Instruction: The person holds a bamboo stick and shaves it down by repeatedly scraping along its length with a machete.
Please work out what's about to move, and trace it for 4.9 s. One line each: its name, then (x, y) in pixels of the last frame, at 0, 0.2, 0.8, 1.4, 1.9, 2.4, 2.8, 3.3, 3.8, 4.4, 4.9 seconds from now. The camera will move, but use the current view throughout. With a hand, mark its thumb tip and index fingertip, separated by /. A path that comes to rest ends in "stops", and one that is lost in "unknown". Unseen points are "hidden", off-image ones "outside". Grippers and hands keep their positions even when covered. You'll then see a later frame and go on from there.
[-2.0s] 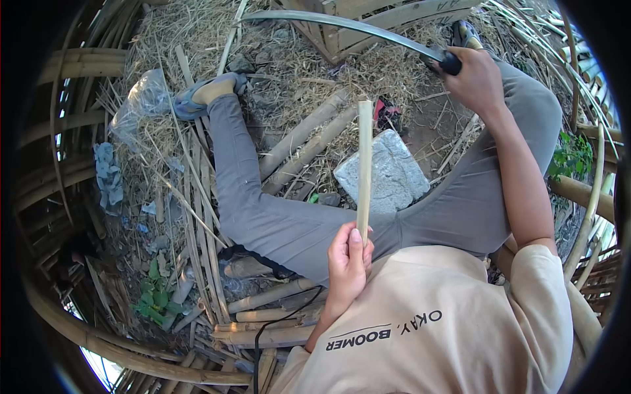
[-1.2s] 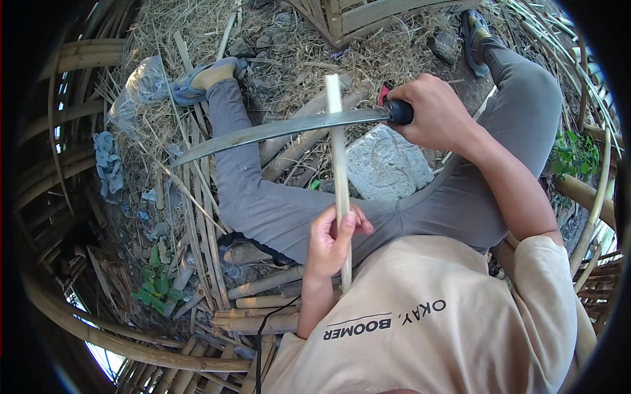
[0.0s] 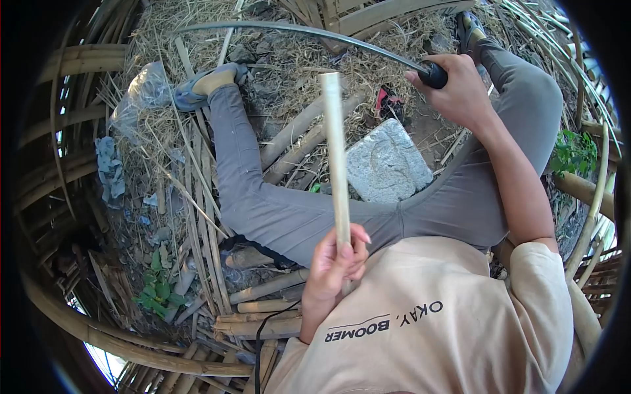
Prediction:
machete with black handle: (330, 34) (317, 48) (313, 140) (349, 40) (296, 122) (309, 146) (299, 73) (305, 168) (297, 125) (309, 164) (316, 113)
pale split bamboo stick: (339, 179) (321, 183) (360, 172) (355, 181) (334, 180) (353, 169) (331, 180) (351, 167) (337, 165) (358, 155) (352, 157)
left hand: (353, 245)/(367, 235) (332, 223)/(344, 219) (367, 209)/(368, 221) (361, 213)/(367, 223) (331, 198)/(344, 206) (348, 196)/(364, 206) (329, 201)/(344, 206) (344, 187)/(360, 195) (332, 180)/(346, 185) (354, 175)/(367, 181) (349, 178)/(363, 186)
right hand: (412, 76)/(427, 79) (398, 88)/(418, 90) (417, 120)/(406, 103) (430, 69)/(435, 53) (390, 128)/(399, 118) (403, 119)/(396, 102) (395, 99)/(409, 90) (393, 138)/(381, 123) (389, 131)/(390, 121) (401, 138)/(389, 119) (410, 104)/(404, 89)

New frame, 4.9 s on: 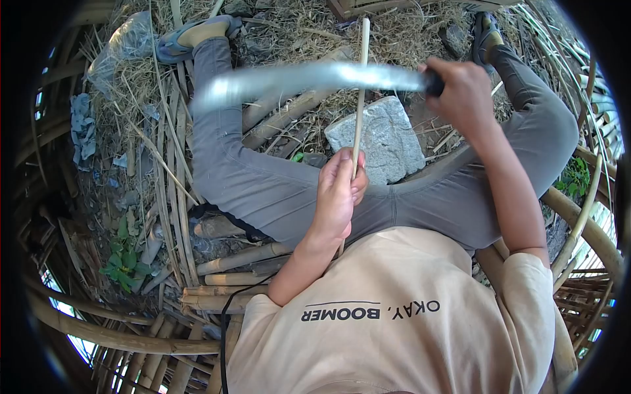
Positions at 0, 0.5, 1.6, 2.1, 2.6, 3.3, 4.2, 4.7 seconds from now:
machete with black handle: (320, 75) (306, 72) (310, 110) (326, 94) (330, 32) outside (374, 8) (336, 95)
pale split bamboo stick: (358, 130) (339, 126) (352, 130) (354, 122) (332, 143) (336, 147) (342, 152) (364, 153)
left hand: (351, 153)/(365, 165) (333, 146)/(351, 156) (362, 156)/(364, 170) (371, 159)/(366, 168) (340, 166)/(344, 183) (340, 175)/(346, 188) (347, 173)/(352, 182) (365, 176)/(365, 186)
right hand: (430, 86)/(427, 69) (418, 101)/(418, 86) (414, 116)/(406, 98) (426, 88)/(424, 76) (436, 75)/(435, 57) (433, 57)/(449, 54) (465, 70)/(464, 52) (432, 97)/(428, 85)

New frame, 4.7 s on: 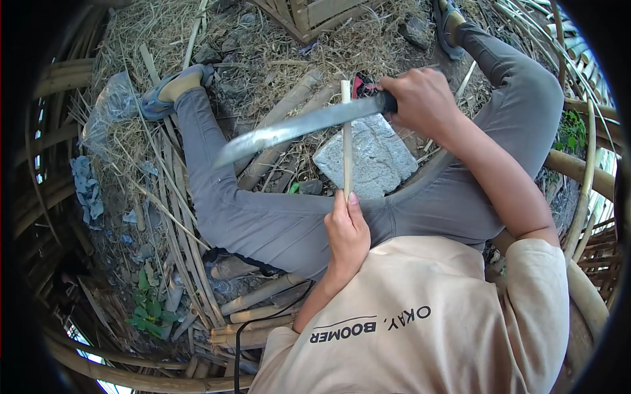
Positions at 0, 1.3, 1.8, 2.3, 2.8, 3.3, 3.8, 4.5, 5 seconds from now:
machete with black handle: (308, 123) outside (277, 98) (273, 43) (260, 112) (305, 12) (297, 113) (314, 125) (308, 81)
pale split bamboo stick: (347, 172) (332, 195) (323, 168) (326, 184) (320, 184) (323, 192) (343, 185) (352, 183) (343, 195)
left hand: (352, 195)/(356, 204) (343, 220)/(351, 228) (333, 191)/(344, 201) (338, 222)/(348, 227) (325, 210)/(337, 220) (333, 225)/(344, 234) (346, 210)/(355, 221) (353, 208)/(362, 220) (345, 217)/(355, 228)
right hand: (400, 99)/(393, 89) (429, 34)/(426, 26) (381, 100)/(374, 84) (392, 53)/(385, 36) (378, 103)/(366, 87) (412, 39)/(409, 27) (392, 114)/(383, 97) (398, 112)/(393, 103) (403, 102)/(399, 88)

